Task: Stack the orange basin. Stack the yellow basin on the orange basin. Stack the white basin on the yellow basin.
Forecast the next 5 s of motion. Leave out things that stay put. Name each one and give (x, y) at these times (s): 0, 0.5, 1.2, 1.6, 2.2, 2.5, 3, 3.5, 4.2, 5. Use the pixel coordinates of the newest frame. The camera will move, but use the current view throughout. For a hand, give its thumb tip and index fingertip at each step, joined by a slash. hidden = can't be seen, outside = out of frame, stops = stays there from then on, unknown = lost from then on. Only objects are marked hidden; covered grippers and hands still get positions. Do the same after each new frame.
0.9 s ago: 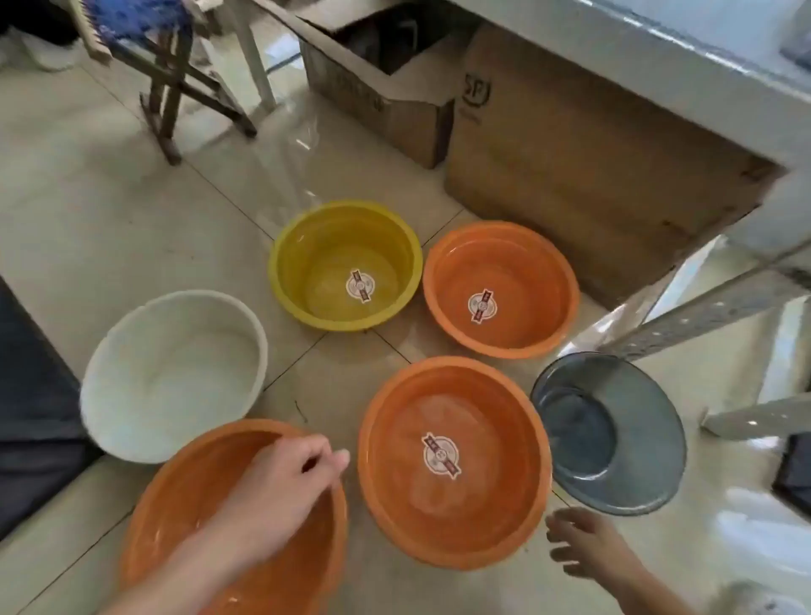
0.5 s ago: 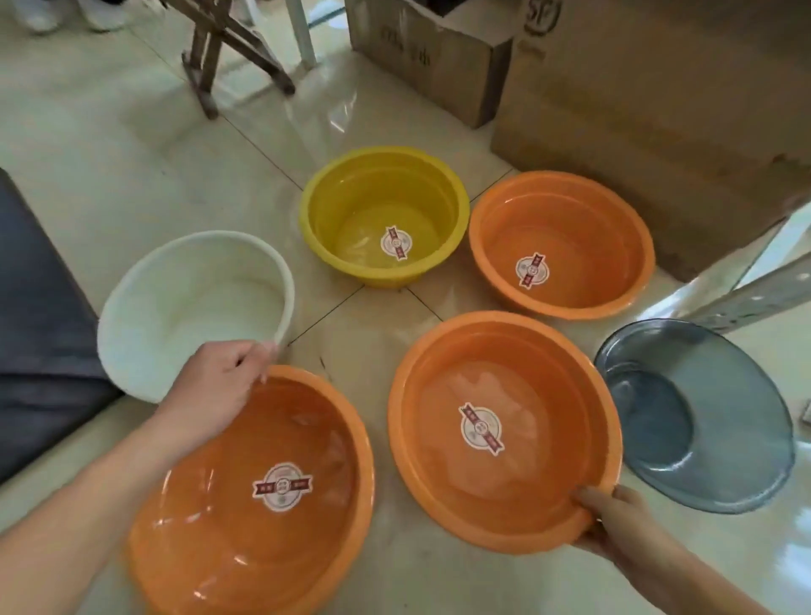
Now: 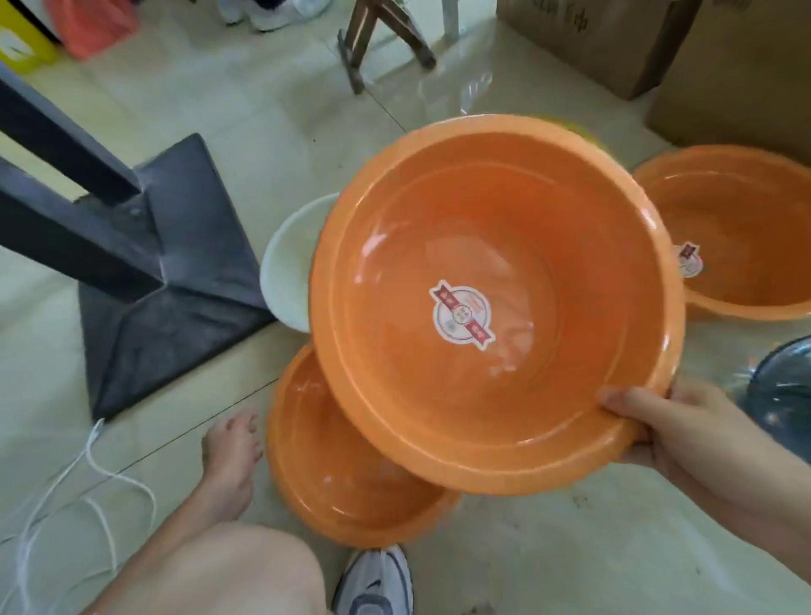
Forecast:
orange plastic basin: (497, 304) (380, 432) (511, 399) (555, 382) hidden hidden hidden hidden hidden hidden
orange plastic basin: (738, 232) (738, 232) (734, 227) (772, 155) (556, 385) (552, 393) (549, 387) hidden hidden hidden
yellow plastic basin: (517, 186) (517, 186) (517, 186) (517, 186) (517, 186) (519, 187) (548, 102) (567, 378) (552, 427) (537, 479)
white plastic basin: (294, 264) (294, 264) (294, 264) (294, 264) (294, 264) (294, 264) (294, 264) (294, 264) (294, 264) (597, 301)
left hand: (253, 415)/(261, 415) (268, 406)/(306, 427) (423, 403)/(426, 373) (455, 374)/(459, 352) (456, 263)/(456, 283) (484, 215)/(473, 233) (461, 155)/(473, 155) (480, 354)/(476, 362) (358, 318)/(367, 349) (437, 285)/(457, 283)
right hand: (594, 399)/(580, 396) (477, 423)/(499, 442) (729, 281)/(735, 283) (793, 328)/(792, 292) (649, 435)/(683, 443) (652, 427)/(668, 430) (682, 407)/(656, 415) (784, 384)/(694, 393) unknown

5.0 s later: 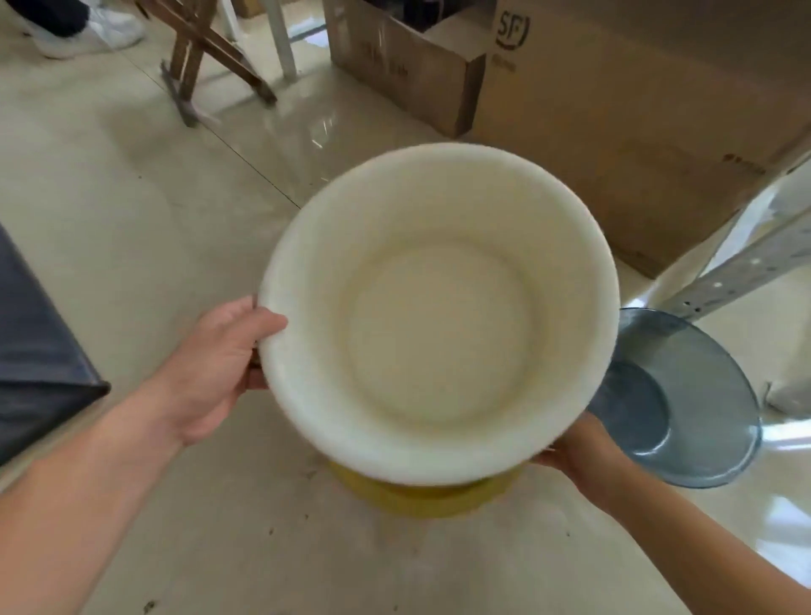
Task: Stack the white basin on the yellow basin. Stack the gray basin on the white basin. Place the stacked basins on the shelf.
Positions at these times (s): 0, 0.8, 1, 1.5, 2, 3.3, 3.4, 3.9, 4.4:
orange plastic basin: hidden hidden hidden hidden hidden hidden (548, 248) outside outside
yellow plastic basin: (424, 498) hidden hidden hidden hidden (522, 317) (567, 220) outside outside
white plastic basin: (438, 314) (421, 390) (418, 392) (402, 392) (412, 498) (524, 294) (575, 196) outside outside
translucent gray basin: (678, 397) (678, 397) (678, 397) (681, 307) (438, 375) (557, 128) outside outside outside
left hand: (282, 322)/(305, 317) (319, 379)/(319, 387) (332, 380)/(313, 364) (317, 376)/(310, 372) (292, 362)/(324, 381) (352, 100)/(381, 125) outside outside outside
right hand: (539, 392)/(522, 405) (563, 413)/(533, 436) (587, 407)/(556, 428) (635, 407)/(622, 388) (534, 378)/(537, 423) (772, 174)/(706, 186) outside/(807, 52) outside outside

